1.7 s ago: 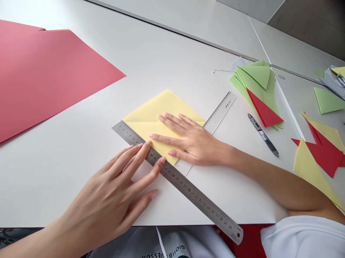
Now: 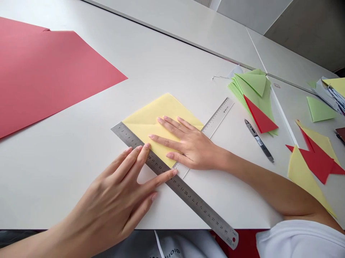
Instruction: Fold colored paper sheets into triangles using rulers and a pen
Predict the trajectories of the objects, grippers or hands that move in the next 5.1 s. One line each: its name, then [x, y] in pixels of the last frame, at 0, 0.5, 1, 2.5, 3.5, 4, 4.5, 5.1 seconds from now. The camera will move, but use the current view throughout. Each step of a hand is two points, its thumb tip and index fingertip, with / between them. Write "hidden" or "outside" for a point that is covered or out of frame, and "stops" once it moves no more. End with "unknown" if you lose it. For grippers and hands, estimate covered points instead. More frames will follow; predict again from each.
black and silver pen: [260, 141] [260, 141] [260, 141] [302, 132] [139, 101] stops
left hand: [155, 191]/[177, 170] [150, 192]/[170, 163] [150, 196]/[174, 172] [154, 203]/[171, 175] [167, 199]/[173, 169] [167, 200]/[171, 171] stops

